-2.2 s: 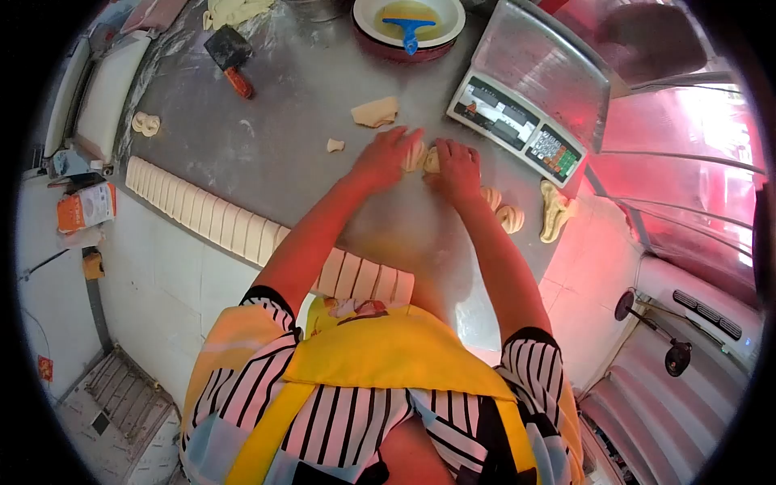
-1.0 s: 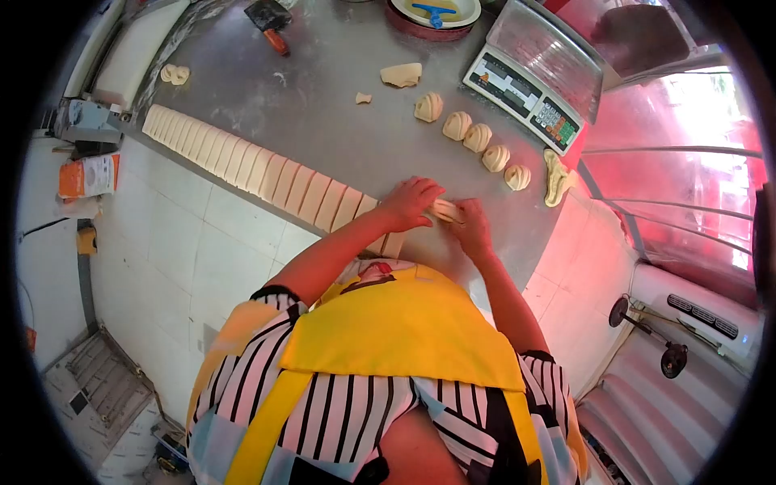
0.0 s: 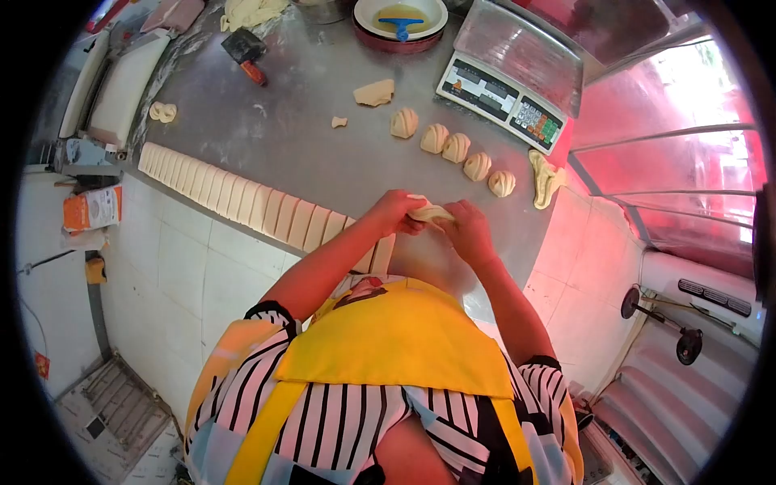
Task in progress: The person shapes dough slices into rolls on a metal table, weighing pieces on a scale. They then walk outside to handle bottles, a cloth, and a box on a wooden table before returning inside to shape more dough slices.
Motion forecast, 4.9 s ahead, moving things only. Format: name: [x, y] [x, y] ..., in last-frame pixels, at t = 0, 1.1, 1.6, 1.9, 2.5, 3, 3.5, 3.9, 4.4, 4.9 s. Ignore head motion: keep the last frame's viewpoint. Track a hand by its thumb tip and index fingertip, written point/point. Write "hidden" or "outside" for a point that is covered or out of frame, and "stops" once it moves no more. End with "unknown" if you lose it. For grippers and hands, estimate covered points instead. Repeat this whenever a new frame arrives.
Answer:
dough piece (slice shaped into a roll): [429, 213] [440, 216] [439, 208] [436, 212] [436, 213] [437, 210] [435, 210] [503, 229] [519, 208] [519, 208]
left hand: [425, 202]/[428, 209] [435, 210]/[435, 196] [431, 208]/[435, 198] [427, 214]/[433, 201] [425, 209]/[425, 204] [432, 205]/[434, 199] [433, 209]/[435, 199] [482, 231]/[483, 213] [396, 204]/[396, 192] [387, 235]/[391, 216]
right hand: [442, 219]/[446, 204] [445, 201]/[434, 205] [446, 212]/[446, 212] [443, 221]/[447, 214] [445, 219]/[447, 213] [448, 215]/[454, 210] [444, 209]/[449, 205] [510, 233]/[512, 232] [530, 226]/[537, 214] [380, 258]/[381, 231]

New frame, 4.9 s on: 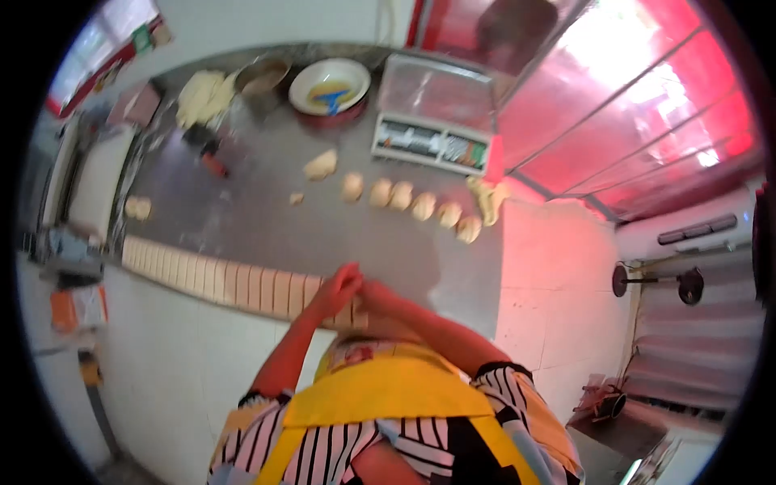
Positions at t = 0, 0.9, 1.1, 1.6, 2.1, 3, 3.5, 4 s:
dough piece (slice shaped into a roll): [354, 313] [407, 278] [407, 278] [407, 278] [407, 278] hidden hidden hidden
clear plastic door curtain strip: [624, 127] [624, 127] [624, 127] [621, 122] [554, 63] hidden hidden hidden
clear plastic door curtain strip: [655, 158] [655, 158] [655, 158] [655, 158] [668, 139] hidden hidden hidden
left hand: [357, 283]/[357, 267] [427, 261]/[411, 245] [600, 246]/[596, 236] [642, 175]/[643, 174] [609, 84]/[604, 77] [556, 46]/[552, 42] [530, 48]/[529, 49] [518, 16]/[515, 17]
right hand: [357, 307]/[352, 283] [549, 308]/[545, 307] [603, 293]/[601, 300] [642, 219]/[638, 220] [633, 125]/[633, 123] [601, 113]/[600, 114] [571, 20]/[569, 21] [556, 42]/[558, 44]

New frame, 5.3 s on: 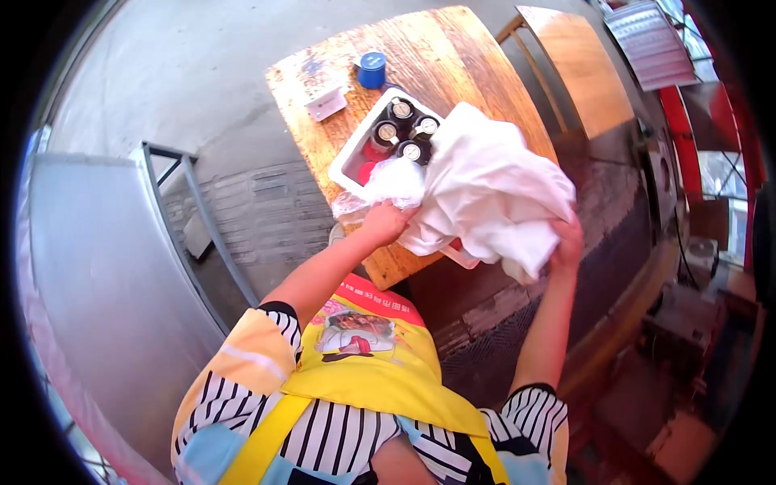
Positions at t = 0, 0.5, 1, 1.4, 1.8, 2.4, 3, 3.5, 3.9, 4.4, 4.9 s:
white cloth: [495, 188] [585, 302] [494, 411] [474, 454] [534, 399] [489, 191] [497, 203] [472, 195] [497, 131] stops
white foam box of bottles: [406, 164] [406, 164] [406, 164] [406, 164] [406, 164] [406, 164] [406, 164] [406, 164] [414, 178] [433, 174] [455, 150]
left hand: [408, 229]/[418, 209] [422, 239]/[451, 222] [512, 401]/[524, 392] [465, 442]/[473, 427] [520, 401]/[543, 378] [488, 194]/[486, 176] [504, 220]/[513, 200] [489, 203]/[489, 198] [387, 159]/[377, 144] [357, 177]/[345, 171] [413, 209]/[398, 207]
right hand: [551, 223]/[553, 201] [593, 376]/[612, 350] [482, 450]/[501, 415] outside/[511, 458] [529, 398]/[515, 376] [533, 256]/[519, 238] [507, 295]/[495, 285] [500, 308]/[491, 301] [494, 291]/[475, 288] [515, 237]/[491, 230] [547, 187]/[541, 184]

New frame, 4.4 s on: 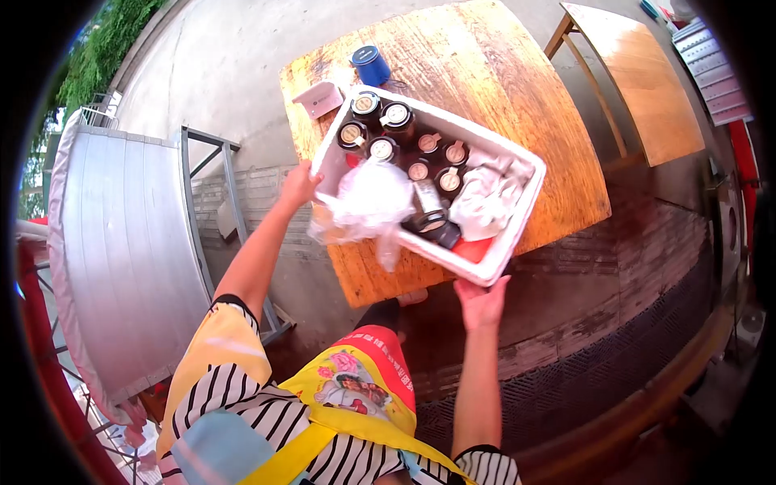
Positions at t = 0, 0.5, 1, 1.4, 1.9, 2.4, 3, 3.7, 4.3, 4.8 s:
white foam box of bottles: [427, 184] [454, 156] [457, 166] [457, 166] [457, 166] [457, 166] [457, 166] [457, 166] hidden hidden
green and white QR code stand: [319, 99] [319, 99] [319, 99] [314, 88] [351, 56] [382, 50] [398, 83] hidden hidden hidden
blue cylindrical payment speaker: [370, 65] [370, 65] [370, 65] [362, 61] [440, 40] [458, 47] [458, 47] hidden hidden hidden
left hand: [322, 176]/[312, 169] [375, 220]/[362, 216] [286, 136]/[275, 119] [305, 98]/[308, 80] [343, 61]/[354, 49] [375, 67]/[384, 44] [306, 297]/[323, 295] [433, 351]/[436, 342] outside outside
right hand: [510, 278]/[485, 263] [565, 210]/[565, 208] [418, 308]/[423, 296] [342, 64]/[352, 30] [424, 34]/[431, 3] [444, 19]/outside [337, 375]/[333, 377] outside outside outside

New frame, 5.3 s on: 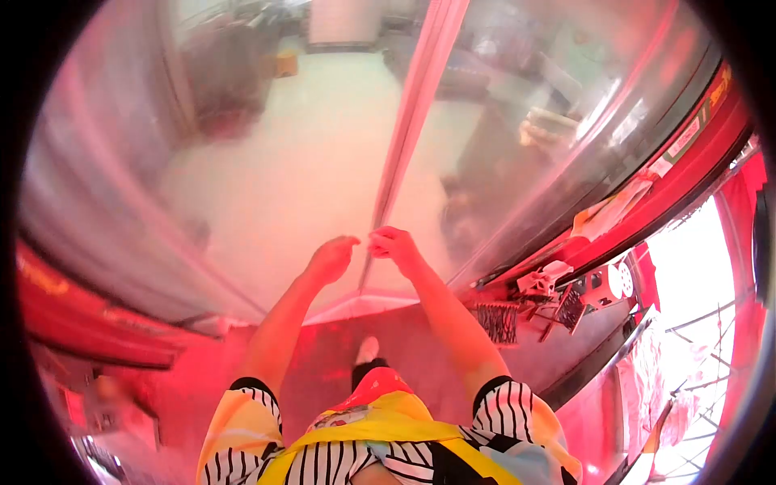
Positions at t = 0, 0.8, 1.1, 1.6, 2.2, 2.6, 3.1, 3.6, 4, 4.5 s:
dough piece (slice shaped into a roll): hidden [530, 116] [530, 116] [530, 116] [527, 110] [538, 100] [542, 105] [542, 110] [577, 154] [575, 156]
left hand: [348, 251]/[355, 242] [329, 113]/[328, 115] [391, 78]/[390, 80] [399, 75]/[398, 76] [519, 88]/[523, 91] [537, 96]/[540, 101] [547, 103]/[547, 109] [548, 109]/[549, 114] stops
right hand: [374, 232]/[370, 232] [482, 165]/[476, 170] [496, 130]/[493, 135] [533, 113]/[535, 120] [522, 107]/[529, 110] [536, 96]/[539, 101] [544, 102]/[543, 105] [547, 107]/[545, 109] [580, 147]/[578, 152] [567, 144]/[564, 150]

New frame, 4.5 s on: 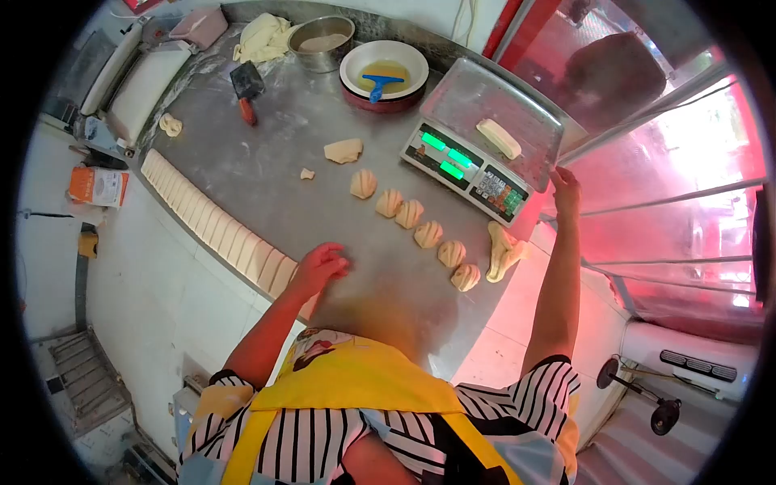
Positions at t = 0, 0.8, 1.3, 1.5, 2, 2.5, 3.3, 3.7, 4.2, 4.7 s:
dough piece (slice shaped into a roll): [498, 138] [458, 148] [377, 262] [365, 288] [369, 319] [384, 324] [390, 313] [397, 310] stops
left hand: [341, 262]/[344, 250] [375, 234]/[384, 232] [371, 248]/[378, 252] [360, 265]/[369, 277] [367, 301]/[366, 297] [376, 325]/[378, 317] [384, 310]/[385, 304] [388, 309]/[386, 304] [388, 309]/[385, 304] [388, 302]/[386, 298]
right hand: [551, 169]/[555, 171] [459, 162]/[477, 156] [385, 270]/[402, 260] [373, 304]/[377, 285] [372, 341]/[370, 318] [391, 302]/[381, 302] [396, 321]/[398, 315] [405, 315]/[409, 304] [405, 312]/[410, 303] [424, 310]/[441, 299]

